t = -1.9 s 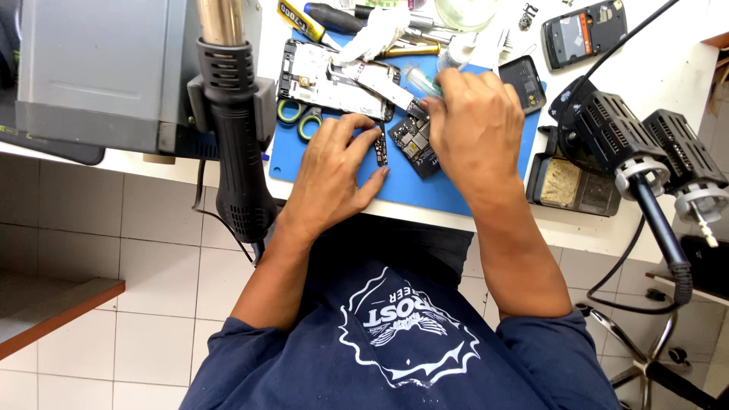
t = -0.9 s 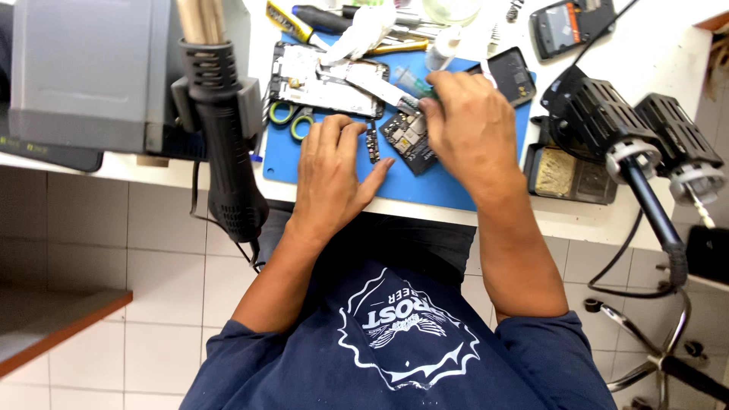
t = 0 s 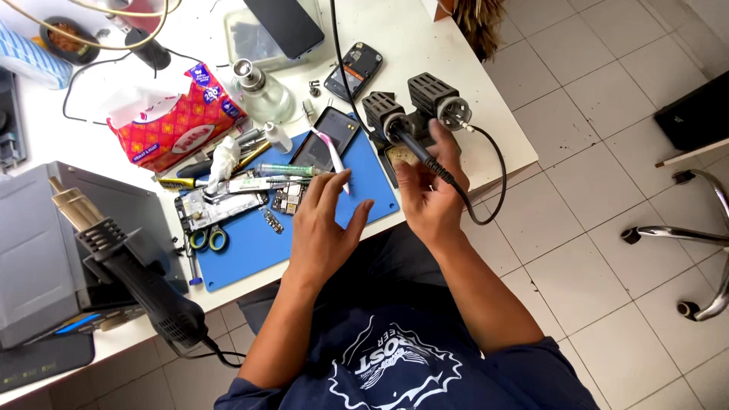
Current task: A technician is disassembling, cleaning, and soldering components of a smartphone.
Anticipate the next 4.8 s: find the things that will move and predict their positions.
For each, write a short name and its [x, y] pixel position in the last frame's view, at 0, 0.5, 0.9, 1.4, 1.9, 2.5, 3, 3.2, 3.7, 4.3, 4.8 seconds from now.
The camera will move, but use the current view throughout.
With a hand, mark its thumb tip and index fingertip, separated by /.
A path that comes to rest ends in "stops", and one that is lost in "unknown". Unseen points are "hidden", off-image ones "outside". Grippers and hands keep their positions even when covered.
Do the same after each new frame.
black soldering iron: [412, 145] [419, 152] [433, 159] [368, 181] [320, 200] [338, 188] [328, 203] [323, 206] [306, 204] [309, 201] [329, 202]
left hand: [369, 200]/[351, 172] [363, 199]/[346, 173] [349, 203]/[331, 177] [232, 226]/[217, 208] [255, 237]/[250, 213] [266, 235]/[244, 223] [276, 234]/[254, 216] [276, 235]/[256, 216] [274, 234]/[255, 216] [278, 233]/[253, 218] [271, 236]/[243, 220]
right hand: [404, 160]/[437, 125] [414, 154]/[420, 140] [429, 150]/[435, 140] [370, 172]/[398, 167] [310, 198]/[301, 192] [324, 189]/[326, 185] [303, 206]/[307, 200] [301, 209]/[302, 206] [291, 204]/[292, 197] [294, 201]/[292, 192] [304, 206]/[308, 198]

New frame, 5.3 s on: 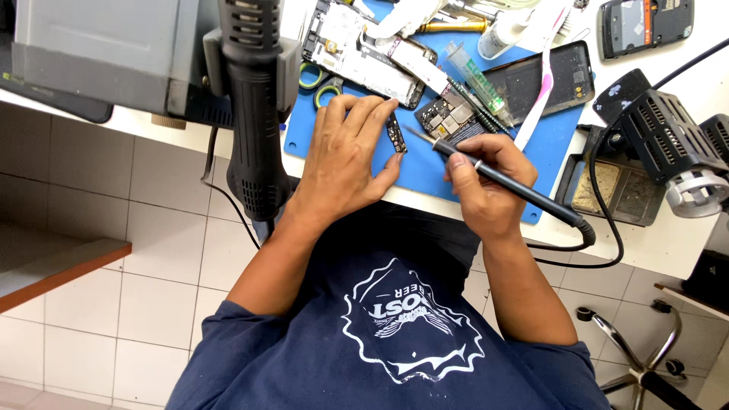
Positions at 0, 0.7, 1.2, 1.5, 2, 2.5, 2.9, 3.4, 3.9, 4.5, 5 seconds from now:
black soldering iron: [492, 174] [484, 185] [483, 186] [482, 188] [484, 187] [484, 185] stops
right hand: [457, 154]/[461, 147] [446, 158]/[453, 157] [439, 162]/[446, 158] [438, 162]/[445, 160] [439, 162]/[444, 159] [441, 159]/[441, 149] [445, 158]/[444, 150] [446, 156]/[445, 145] stops

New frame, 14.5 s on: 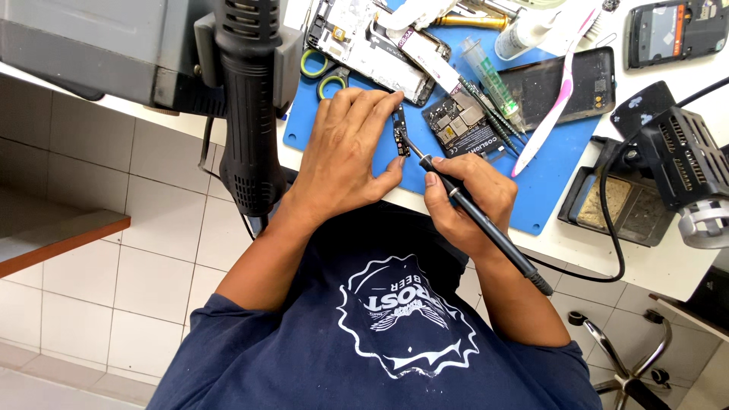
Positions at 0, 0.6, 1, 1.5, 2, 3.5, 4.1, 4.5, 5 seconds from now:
black soldering iron: [472, 210] [472, 208] [488, 197] [552, 169] [544, 160] [557, 163] [557, 160] [571, 166] [561, 178]
opened silver phone chassis: [375, 47] [375, 47] [375, 47] [375, 47] [383, 52] [410, 28] [411, 25] [397, 36] [398, 39]
left hand: [397, 163]/[403, 93] [396, 161]/[402, 94] [397, 161]/[403, 95] [377, 52]/[367, 21] [367, 38]/outside [364, 10]/outside outside [339, 13]/[336, 3] [369, 28]/outside
right hand: [429, 168]/[431, 165] [428, 169]/[430, 164] [452, 161]/[455, 157] [536, 148]/[538, 134] [521, 135]/[524, 120] [534, 142]/[539, 126] [534, 139]/[539, 124] [549, 142]/[557, 126] [541, 152]/[549, 136]

